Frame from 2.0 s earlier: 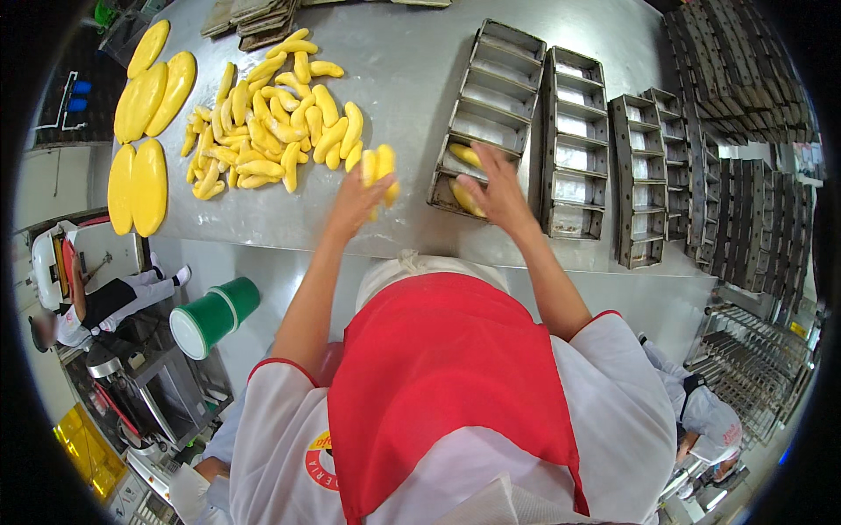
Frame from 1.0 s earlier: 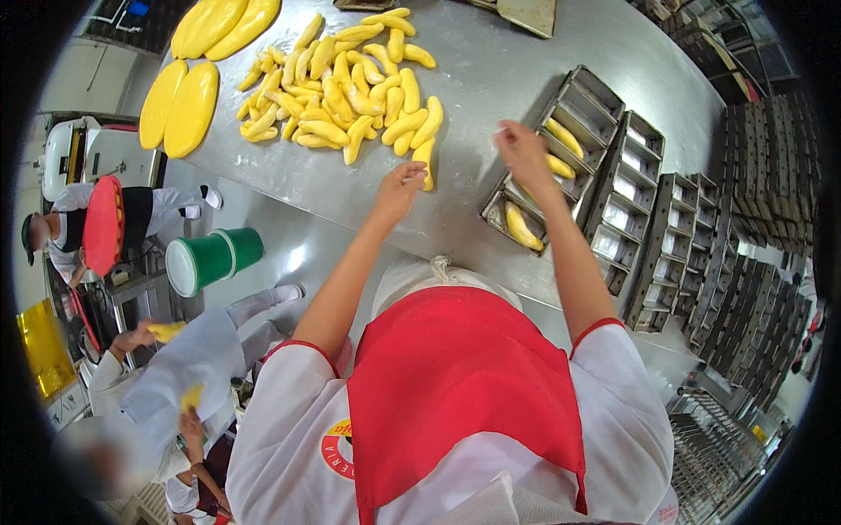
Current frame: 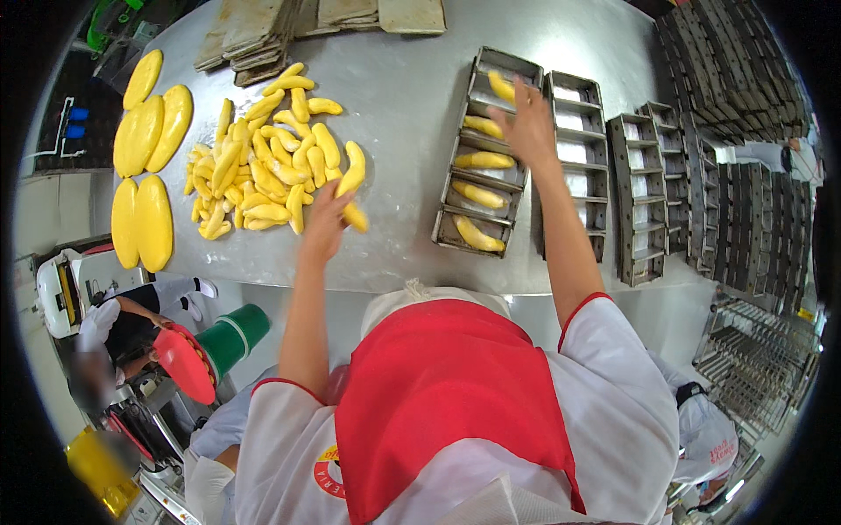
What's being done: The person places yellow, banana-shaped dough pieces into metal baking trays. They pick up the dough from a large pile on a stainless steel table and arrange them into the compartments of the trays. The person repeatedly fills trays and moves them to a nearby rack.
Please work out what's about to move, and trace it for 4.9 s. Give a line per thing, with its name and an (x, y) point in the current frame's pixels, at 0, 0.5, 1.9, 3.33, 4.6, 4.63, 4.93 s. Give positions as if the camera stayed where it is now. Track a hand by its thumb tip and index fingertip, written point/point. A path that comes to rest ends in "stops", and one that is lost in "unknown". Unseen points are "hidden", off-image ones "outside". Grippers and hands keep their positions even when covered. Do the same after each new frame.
six-compartment metal baking tray: (577, 164) (577, 164) (553, 171) (534, 167) stops
yellow banana-shaped dough piece: (350, 210) (511, 59) hidden hidden hidden hidden hidden
yellow banana-shaped dough piece: hidden hidden hidden (467, 194) (519, 196) stops
yellow banana-shaped dough piece: hidden hidden hidden hidden (345, 158) (346, 158) (365, 215)
left hand: (352, 191)/(351, 177) (423, 162)/(425, 138) (336, 161)/(317, 146) (504, 245)/(509, 211) (351, 177)/(331, 167) (354, 175)/(333, 165) (343, 215)/(352, 197)
right hand: (497, 103)/(512, 85) (510, 70)/(530, 48) (522, 191)/(541, 183) (540, 249)/(543, 225) (401, 177)/(402, 161) (392, 170)/(395, 154) (363, 170)/(372, 154)

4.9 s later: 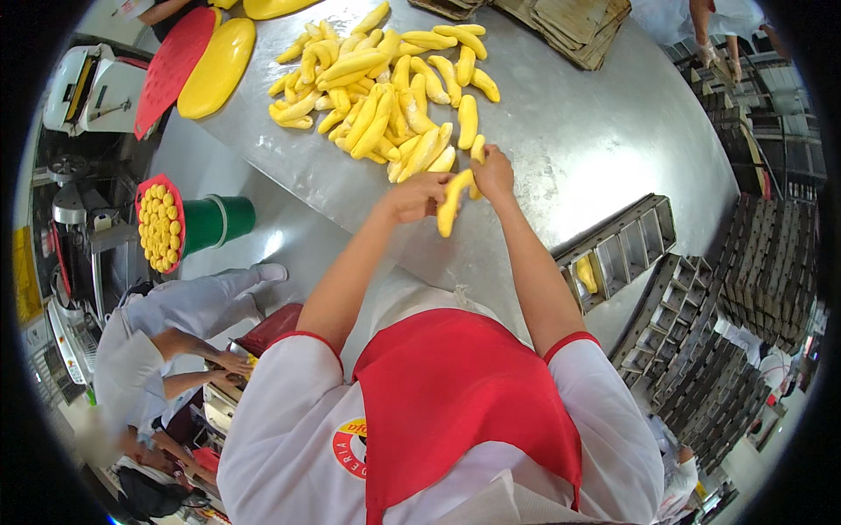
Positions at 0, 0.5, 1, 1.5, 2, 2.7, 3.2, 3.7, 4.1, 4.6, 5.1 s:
six-compartment metal baking tray: (615, 253) (615, 253) (615, 253) (615, 253) (615, 253) (615, 253) (615, 253) (615, 253) (615, 253) (602, 257) (684, 223)
yellow banana-shaped dough piece: hidden (543, 283) (543, 283) (543, 283) (543, 283) (543, 283) (543, 283) (543, 283) (543, 283) (524, 271) (640, 229)
yellow banana-shaped dough piece: (477, 155) (604, 253) (599, 259) stops
yellow banana-shaped dough piece: (452, 201) (616, 241) (633, 259) (622, 245) stops
yellow banana-shaped dough piece: (468, 121) (475, 128) (638, 265) (678, 269) (639, 236) stops
yellow banana-shaped dough piece: hidden hidden (453, 179) (453, 179) (453, 179) (476, 192) (478, 176) (591, 249) (743, 298) (658, 236) (658, 236)
pair of yellow dough pieces: hidden hidden hidden hidden hidden (459, 199) (466, 205) (432, 202) (440, 225) (427, 233) (445, 212)
left hand: (450, 194)/(464, 183) (477, 142)/(474, 126) (645, 285)/(649, 265) (672, 286)/(670, 262) (464, 223)/(460, 210) (476, 232)/(481, 214) (474, 189)/(477, 181) (429, 188)/(432, 180) (443, 211)/(444, 203) (428, 220)/(430, 211) (447, 200)/(449, 192)
right hand: (474, 160)/(488, 150) (619, 263)/(621, 237) (642, 281)/(648, 267) (674, 275)/(674, 262) (598, 257)/(618, 247) (538, 222)/(550, 206) (479, 189)/(480, 172) (617, 248)/(605, 225) (730, 300)/(741, 295) (525, 297)/(528, 289) (653, 277)/(662, 267)

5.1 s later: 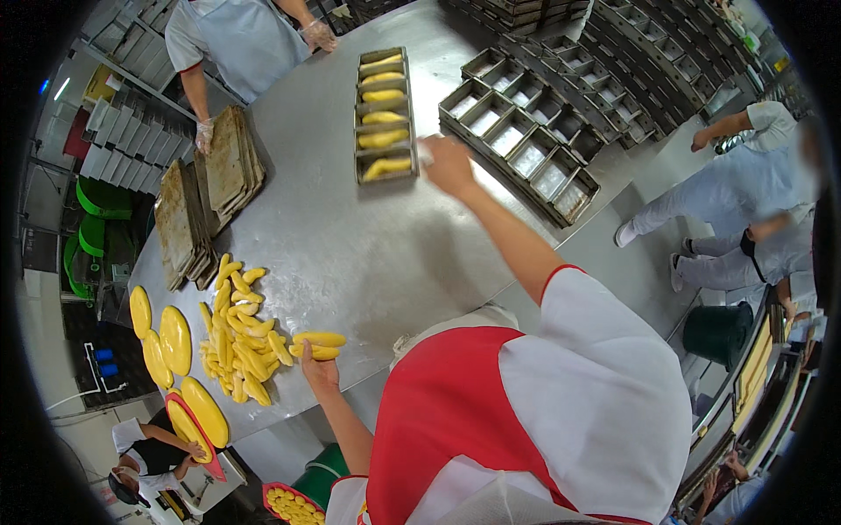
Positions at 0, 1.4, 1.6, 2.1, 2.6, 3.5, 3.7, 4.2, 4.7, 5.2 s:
six-compartment metal baking tray: (384, 114) (310, 80) (310, 80) (310, 80) (310, 80) hidden hidden hidden hidden hidden
six-compartment metal baking tray: (534, 104) (424, 221) (414, 214) stops
six-compartment metal baking tray: (559, 85) (559, 85) (559, 85) (554, 96) (519, 141) (483, 173) stops
six-compartment metal baking tray: (598, 87) (598, 87) (598, 87) (600, 92) (567, 121) (540, 160) stops
pair of yellow dough pieces: (317, 345) (387, 317) (381, 321) (390, 350) (377, 364) (357, 291) (348, 299) (289, 325) hidden hidden
left hand: (304, 343)/(306, 335) (371, 310)/(377, 302) (366, 315)/(370, 306) (377, 346)/(378, 339) (361, 366)/(363, 361) (343, 291)/(347, 287) (331, 302)/(336, 291) (228, 349)/(222, 350) (291, 348)/(287, 338) (259, 394)/(259, 396)
right hand: (430, 162)/(423, 148) (465, 235)/(464, 219) (545, 167)/(547, 149) (587, 114)/(594, 102) (567, 153)/(571, 139) (412, 322)/(392, 307) (364, 312)/(357, 297) (313, 299)/(313, 282) (286, 324)/(270, 306) (287, 366)/(267, 359)

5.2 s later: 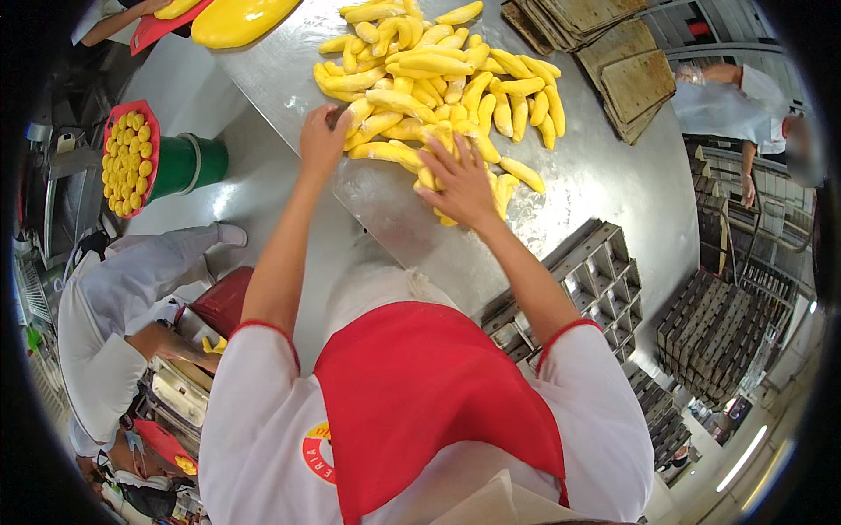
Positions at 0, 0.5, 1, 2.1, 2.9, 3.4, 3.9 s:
yellow banana-shaped dough piece: hidden hidden (577, 269) (627, 353) (590, 305) stops
yellow banana-shaped dough piece: hidden hidden (524, 127) (484, 187) (580, 332) (575, 322) (575, 322)
yellow banana-shaped dough piece: hidden hidden hidden (536, 261) (536, 261) (536, 261) (556, 298)
yellow banana-shaped dough piece: hidden hidden hidden hidden hidden (508, 232) (526, 219)
left hand: (350, 116)/(340, 110) (516, 217)/(516, 190) (530, 162)/(526, 140) (488, 209)/(496, 191) (587, 347)/(589, 324) (481, 245)/(476, 227) (492, 245)/(508, 236)
right hand: (428, 184)/(432, 147) (524, 246)/(540, 238) (578, 273)/(604, 244) (613, 341)/(634, 339) (570, 345)/(579, 330) (525, 282)/(543, 267) (561, 306)/(574, 277)

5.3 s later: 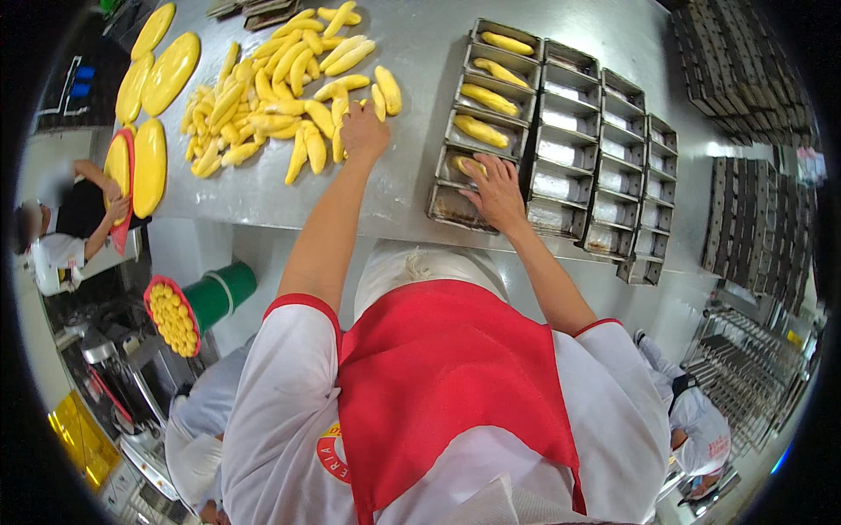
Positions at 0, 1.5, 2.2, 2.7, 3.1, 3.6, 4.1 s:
six-compartment metal baking tray: (486, 122) outside outside outside hidden hidden hidden
yellow banana-shaped dough piece: hidden (356, 129) (374, 139) (369, 150) (499, 134) (530, 139) (530, 139)
yellow banana-shaped dough piece: hidden (341, 132) (364, 158) (328, 147) (373, 165) (563, 141) (517, 182)
yellow banana-shaped dough piece: hidden hidden (316, 150) (313, 139) (361, 176) (491, 152) (564, 116)
yellow banana-shaped dough piece: hidden hidden (295, 158) (297, 140) (351, 169) (472, 140) (491, 115)
left hand: (385, 124)/(370, 110) (326, 149)/(320, 136) (372, 153)/(363, 133) (317, 143)/(292, 139) (375, 174)/(369, 164) (513, 170)/(507, 144) (526, 121)/(531, 110)
right hand: (467, 190)/(467, 160) (504, 99)/(514, 81) (428, 145)/(441, 127) (369, 164)/(374, 146) (486, 146)/(494, 123) (543, 161)/(544, 147) (566, 138)/(575, 112)

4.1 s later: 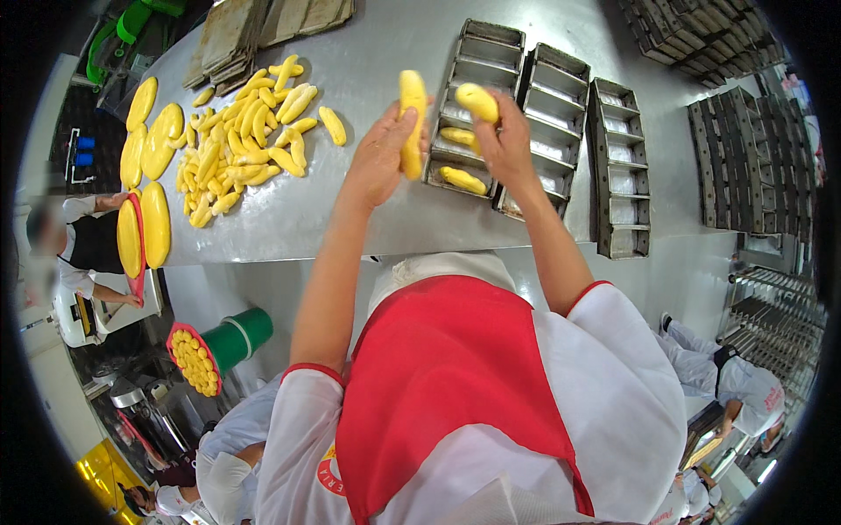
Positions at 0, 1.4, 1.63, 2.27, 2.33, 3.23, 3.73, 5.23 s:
six-compartment metal baking tray: (474, 108) (474, 108) (474, 108) (480, 103) (474, 103) (425, 127) (415, 127) (434, 10)
yellow banana-shaped dough piece: (411, 122) (480, 84) stops
yellow banana-shaped dough piece: (332, 125) (341, 133) (470, 31) (480, 50) stops
yellow banana-shaped dough piece: hidden (319, 152) (348, 153) (489, 37) (440, 50) stops
left hand: (411, 115)/(426, 105) (313, 153)/(304, 151) (341, 142)/(339, 139) (454, 165)/(458, 142) (454, 187)/(460, 164) (393, 226)/(393, 218) (390, 225)/(388, 217) (409, 71)/(406, 66)
right hand: (473, 119)/(477, 92) (340, 126)/(344, 117) (459, 40)/(470, 20) (496, 32)/(516, 11) (495, 52)/(515, 28) (481, 71)/(477, 69) (458, 54)/(461, 54) (603, 157)/(620, 159)

